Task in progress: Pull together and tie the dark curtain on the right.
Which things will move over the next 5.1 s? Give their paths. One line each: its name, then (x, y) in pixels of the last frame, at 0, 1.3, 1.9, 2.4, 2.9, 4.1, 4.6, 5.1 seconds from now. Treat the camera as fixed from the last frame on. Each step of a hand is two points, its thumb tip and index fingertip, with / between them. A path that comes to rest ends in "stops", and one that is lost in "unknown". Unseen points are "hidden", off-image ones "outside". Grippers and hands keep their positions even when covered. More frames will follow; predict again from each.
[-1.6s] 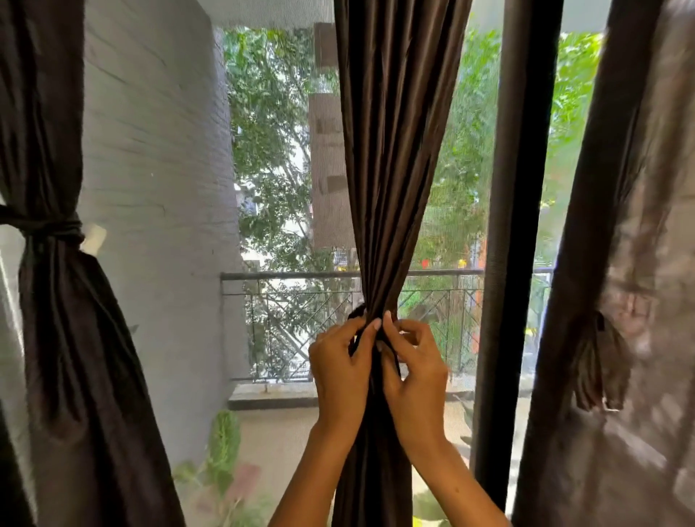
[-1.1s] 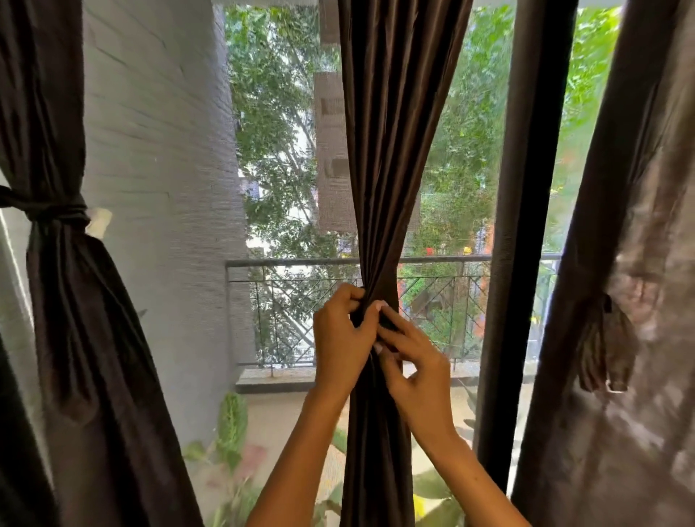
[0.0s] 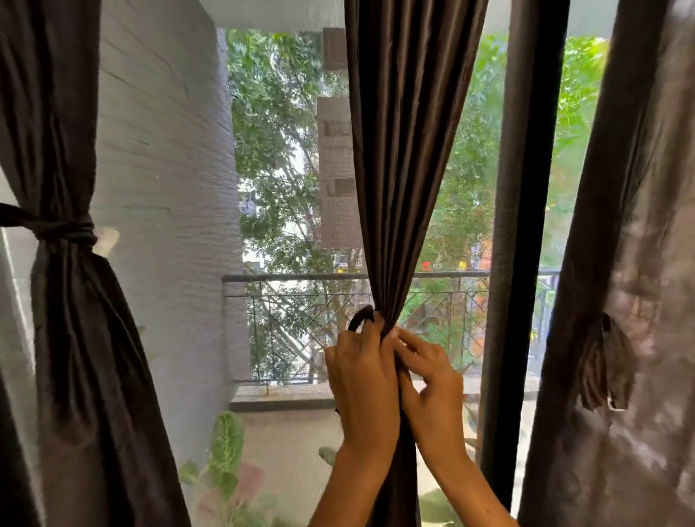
dark brown curtain: (392, 272) (379, 273) (370, 272) (378, 276) (384, 271) (385, 263) (397, 269) (395, 270)
dark tieback with white tabs: (364, 316) (368, 331) (359, 324) (377, 329) (395, 317) (378, 314) (391, 326) (390, 320)
left hand: (391, 328)/(387, 320) (359, 331)/(367, 329) (349, 312)/(358, 306) (368, 322)/(359, 317) (387, 318)/(383, 315) (364, 304)/(364, 299) (379, 312)/(377, 287) (376, 315)/(370, 310)
right hand: (394, 359)/(386, 329) (390, 320)/(375, 312) (345, 374)/(355, 326) (383, 335)/(387, 328) (393, 312)/(399, 309) (390, 316)/(383, 303) (392, 334)/(396, 320) (408, 331)/(401, 319)

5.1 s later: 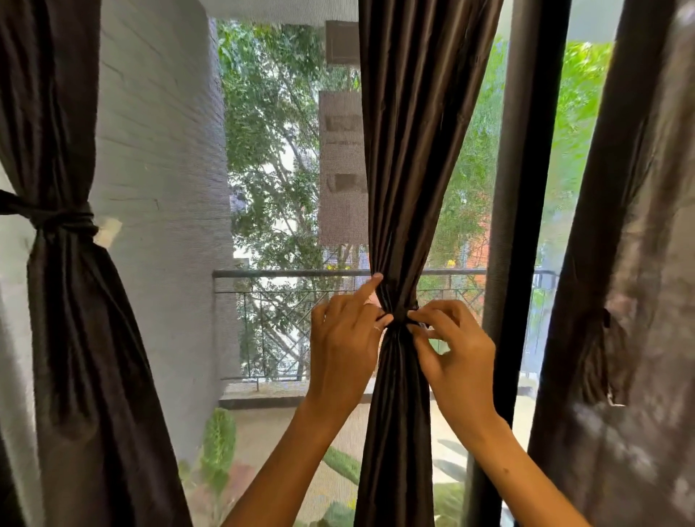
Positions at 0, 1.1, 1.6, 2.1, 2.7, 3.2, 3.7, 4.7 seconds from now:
dark brown curtain: (397, 266) (412, 269) outside stops
dark tieback with white tabs: (400, 315) (422, 324) (403, 318) stops
dark brown curtain: (632, 272) (632, 272) (632, 272) (632, 272) (632, 272) outside outside outside
left hand: (385, 311)/(379, 306) (401, 306)/(407, 285) (675, 266)/(675, 250) outside outside outside outside outside
right hand: (416, 327)/(410, 315) (460, 336)/(449, 321) outside outside outside outside outside outside

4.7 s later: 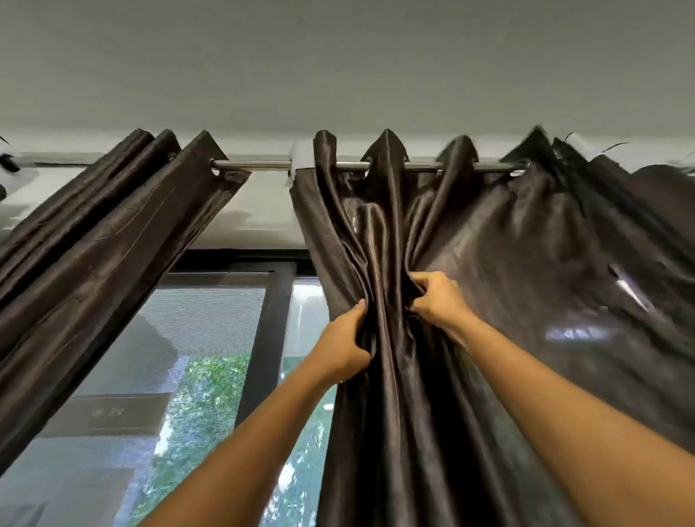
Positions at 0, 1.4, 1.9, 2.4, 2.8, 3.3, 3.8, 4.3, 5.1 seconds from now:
dark brown curtain: (434, 359) (386, 358) (383, 386) outside outside outside outside outside outside
left hand: (366, 355)/(367, 297) (352, 360)/(358, 295) (389, 429)/(366, 355) outside outside outside unknown
right hand: (413, 307)/(401, 281) (376, 275)/(411, 247) (366, 392)/(374, 342) outside/(391, 514) outside outside unknown

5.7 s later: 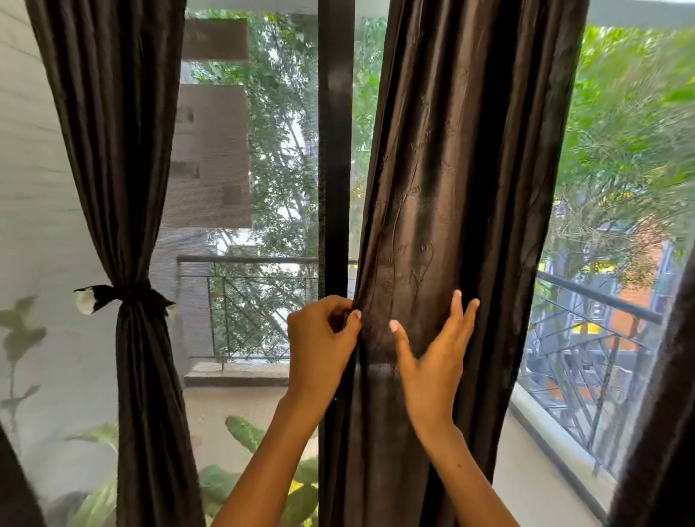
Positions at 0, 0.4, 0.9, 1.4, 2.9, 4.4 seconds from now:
dark brown curtain: (451, 261) (448, 254) (451, 256) (461, 260) (451, 269) (465, 279)
left hand: (358, 308)/(358, 302) (354, 309)/(358, 302) (348, 310)/(349, 301) (369, 320)/(376, 308) (372, 313)/(374, 315) (367, 310)/(363, 321)
right hand: (395, 321)/(453, 290) (385, 328)/(388, 300) (374, 319)/(456, 289) (383, 352)/(385, 305) (369, 354)/(365, 312) (396, 315)/(417, 293)

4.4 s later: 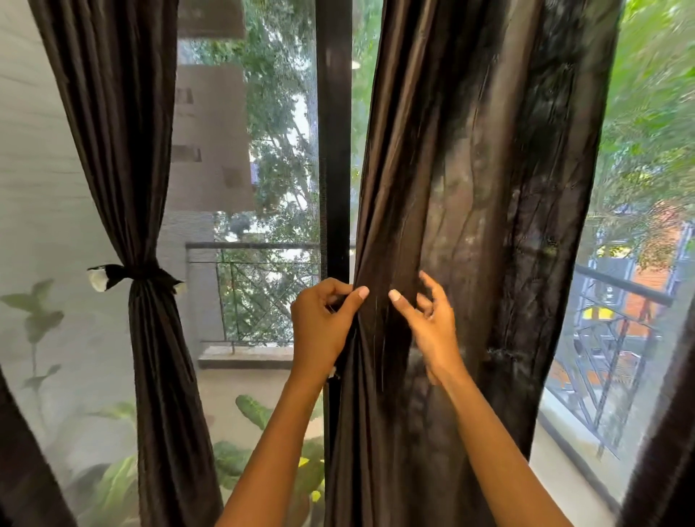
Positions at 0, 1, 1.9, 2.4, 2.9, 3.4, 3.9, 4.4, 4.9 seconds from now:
dark brown curtain: (462, 255) (453, 250) (474, 255) (479, 260) (480, 262) (457, 255) (462, 252) (470, 255) (432, 254)
left hand: (364, 286)/(359, 296) (380, 293)/(378, 300) (389, 292)/(386, 303) (397, 294)/(396, 306) (397, 296)/(396, 303) (398, 296)/(397, 306) (397, 295)/(397, 299) (406, 292)/(400, 302) (407, 294)/(404, 303)
right hand: (393, 291)/(415, 271) (401, 302)/(441, 274) (418, 300)/(445, 278) (413, 314)/(417, 301) (404, 325)/(396, 299) (428, 307)/(460, 282) (424, 320)/(427, 306) (408, 322)/(403, 303) (443, 299)/(458, 288)

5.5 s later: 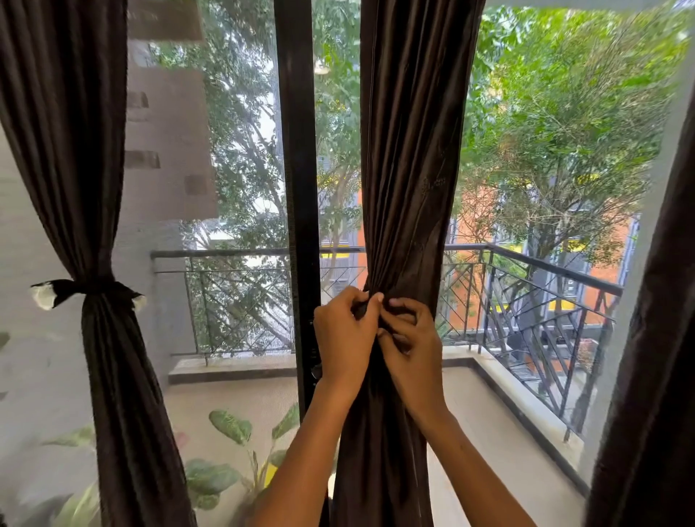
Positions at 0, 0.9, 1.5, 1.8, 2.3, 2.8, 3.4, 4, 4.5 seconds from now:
dark brown curtain: (404, 261) (387, 259) (385, 254) (391, 255) (387, 252) (383, 268) (378, 269) (393, 271) (384, 276)
dark brown fabric tieback: hidden (325, 372) (315, 365) (318, 367) (317, 374) (314, 379) (350, 360) (385, 342) (358, 326)
left hand: (381, 291)/(372, 308) (390, 300)/(378, 308) (386, 297)/(371, 307) (388, 299)/(372, 311) (383, 301)/(371, 313) (384, 301)/(370, 310) (381, 304)/(357, 312) (361, 335)/(365, 298) (366, 330)/(364, 328)
right hand: (381, 329)/(376, 306) (379, 338)/(379, 301) (374, 350)/(369, 309) (378, 340)/(394, 298) (383, 341)/(381, 317) (378, 350)/(373, 317) (391, 321)/(397, 321) (382, 336)/(385, 320) (377, 336)/(370, 322)

